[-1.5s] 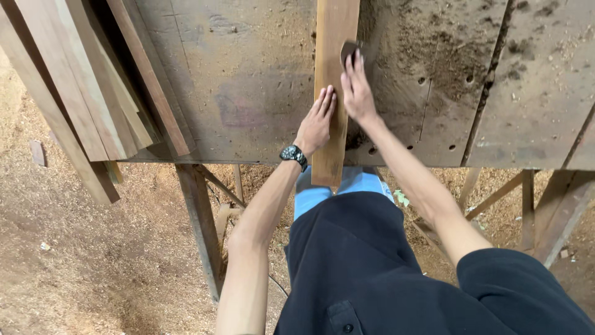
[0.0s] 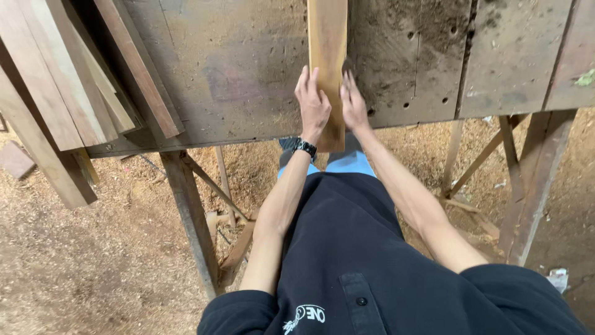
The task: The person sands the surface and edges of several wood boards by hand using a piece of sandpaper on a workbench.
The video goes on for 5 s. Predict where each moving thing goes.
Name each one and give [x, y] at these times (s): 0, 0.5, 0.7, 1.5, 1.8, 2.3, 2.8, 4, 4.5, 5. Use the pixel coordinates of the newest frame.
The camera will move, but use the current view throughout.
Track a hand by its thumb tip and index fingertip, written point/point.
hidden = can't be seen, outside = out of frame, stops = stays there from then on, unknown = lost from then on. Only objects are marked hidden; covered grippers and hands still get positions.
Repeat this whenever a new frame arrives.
piece of sandpaper: [348, 73] [353, 100] [373, 109] [294, 47] [300, 51] [289, 3] outside hidden hidden hidden
wide yellowish wood board: [327, 42] [330, 54] [336, 54] [305, 61] [292, 53] [275, 40] [278, 18] [281, 9] [281, 9] [276, 12]
left hand: [320, 94]/[313, 71] [327, 131]/[326, 136] [328, 133]/[331, 135] [296, 132]/[317, 138] [272, 128]/[291, 136] [238, 120]/[228, 121] [282, 64]/[270, 42] [272, 139]/[250, 121] [273, 142]/[250, 123] [285, 97]/[267, 71]
right hand: [344, 86]/[345, 71] [353, 111]/[349, 113] [383, 109]/[373, 116] [305, 69]/[294, 50] [310, 75]/[292, 63] [291, 31]/[276, 16] outside outside outside outside

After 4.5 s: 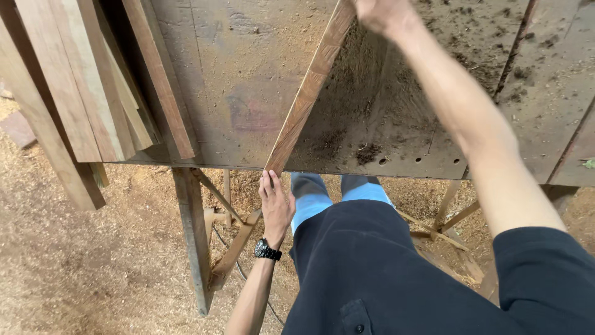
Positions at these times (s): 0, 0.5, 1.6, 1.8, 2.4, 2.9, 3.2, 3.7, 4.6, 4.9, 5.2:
piece of sandpaper: hidden hidden [339, 23] hidden hidden hidden [340, 36] [411, 50] [437, 141] [430, 141] [422, 132]
wide yellowish wood board: [319, 69] [317, 78] [317, 74] [322, 64] [325, 53] [326, 51] [320, 67] [332, 61] [327, 57] [331, 68] [337, 65]
left hand: [288, 192]/[269, 172] [309, 155]/[296, 131] [311, 136]/[304, 103] [311, 137]/[302, 104] [309, 140]/[300, 107] [311, 141]/[301, 108] [310, 140]/[302, 107] [310, 134]/[295, 105] [304, 142]/[289, 121] [327, 138]/[309, 120] [327, 134]/[314, 115]
right hand: [358, 4]/[358, 20] [353, 16]/[354, 29] [347, 49]/[330, 34] outside outside outside [330, 54]/[326, 34] [422, 46]/[414, 42] [453, 143]/[443, 134] [445, 142]/[435, 134] [430, 135]/[420, 131]

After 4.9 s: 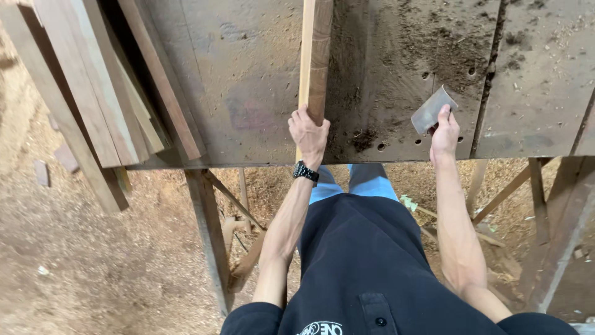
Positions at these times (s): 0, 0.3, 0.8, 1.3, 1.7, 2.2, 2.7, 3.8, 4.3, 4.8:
piece of sandpaper: [432, 110] [420, 101] [433, 66] [416, 5] outside outside outside [516, 26] [379, 2] outside
wide yellowish wood board: [316, 51] [320, 49] [309, 56] [311, 57] [301, 66] [311, 69] [334, 38] [431, 30] [435, 5] outside
narrow reddish wood board: [158, 63] [158, 63] [158, 63] [158, 63] [158, 63] [158, 63] [158, 63] [158, 63] [163, 70] [151, 76]
left hand: [324, 120]/[303, 105] [324, 117]/[308, 99] [293, 110]/[288, 90] [293, 108]/[294, 90] [283, 116]/[261, 106] [240, 154]/[240, 154] [259, 130]/[256, 130] [232, 47]/[216, 31] [196, 84]/[166, 84] [189, 116]/[172, 117]
right hand: [448, 107]/[438, 102] [427, 101]/[419, 100] [439, 66]/[430, 68] outside outside unknown

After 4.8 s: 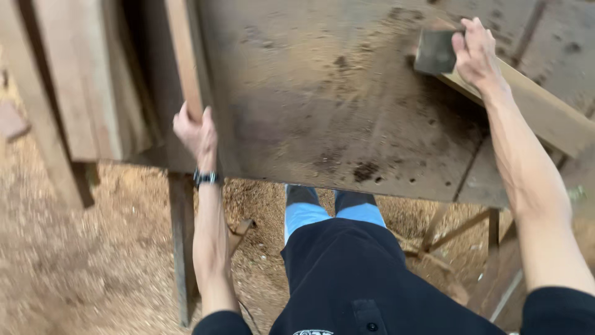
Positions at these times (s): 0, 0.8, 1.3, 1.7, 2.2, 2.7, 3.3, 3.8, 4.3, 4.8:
piece of sandpaper: [437, 51] [468, 90] [563, 161] [551, 154] [535, 153] [473, 133] [450, 175] [381, 127] [427, 91] [434, 92]
wide yellowish wood board: [521, 98] [508, 124] [476, 130] [472, 129] [448, 132] [388, 128] [360, 126] stops
narrow reddish wood board: [191, 61] [326, 96] [406, 60] [475, 57] [444, 72] [335, 73] [345, 133] [360, 148] [385, 137] [391, 138]
left hand: [210, 110]/[189, 104] [293, 173]/[274, 160] [342, 126]/[330, 108] [421, 79]/[410, 58] [394, 96]/[379, 77] [299, 107]/[289, 90] [322, 156]/[311, 133] [327, 171]/[326, 148] stops
right hand: [462, 42]/[463, 35] [491, 98]/[494, 88] [558, 148]/[550, 148] [569, 152]/[557, 152] [562, 151]/[553, 146] [503, 138]/[501, 133] [463, 182]/[465, 171] [367, 147]/[369, 134] [408, 112]/[408, 94] [426, 111]/[424, 96]

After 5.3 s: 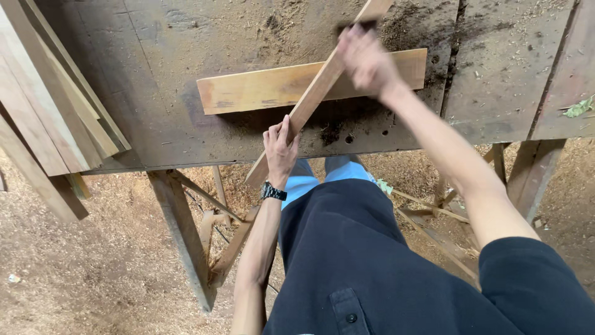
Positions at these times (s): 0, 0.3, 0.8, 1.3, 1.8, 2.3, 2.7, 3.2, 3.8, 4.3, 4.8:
piece of sandpaper: [356, 33] [371, 22] outside outside outside [318, 91] [328, 80] outside [351, 34] [312, 97] [338, 103]
narrow reddish wood board: [322, 84] [319, 85] [322, 80] [329, 71] [323, 88] [325, 81] [323, 82] [325, 79] [329, 81] [328, 82] [334, 92]
left hand: [296, 137]/[286, 115] [298, 138]/[286, 115] [297, 139]/[285, 115] [297, 138]/[286, 116] [299, 142]/[288, 121] [301, 140]/[288, 119] [302, 142]/[290, 120] [300, 145]/[288, 124] [302, 144]/[289, 121] [304, 145]/[291, 123] [309, 154]/[298, 131]
right hand: [350, 55]/[344, 48] [350, 43]/[353, 20] [369, 11]/outside outside [364, 33]/[363, 19] [322, 108]/[309, 93] [322, 103]/[313, 81] [354, 6]/[355, 3] [350, 35]/[350, 45] [317, 111]/[306, 101] [318, 116]/[322, 97]

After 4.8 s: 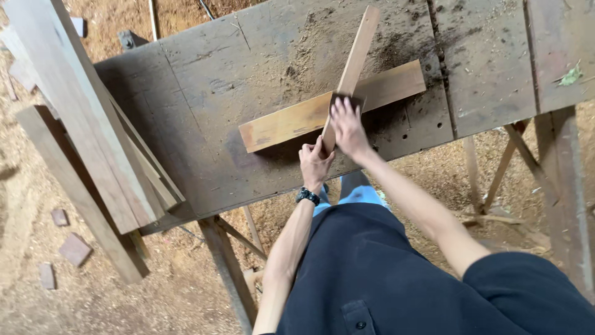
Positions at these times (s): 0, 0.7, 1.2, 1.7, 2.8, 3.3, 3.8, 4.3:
piece of sandpaper: [347, 105] [351, 78] [351, 47] [355, 29] [353, 25] [356, 21] [357, 24] [368, 24]
narrow reddish wood board: [342, 98] [340, 88] [334, 94] [336, 95] [332, 100] [333, 98] [331, 110] [341, 108]
right hand: [334, 119]/[333, 105] [340, 88]/[344, 70] [342, 57]/[340, 41] [343, 42]/[342, 28] [341, 36]/[340, 27] [343, 33]/[342, 24] [345, 38]/[345, 27] [356, 37]/[360, 22]

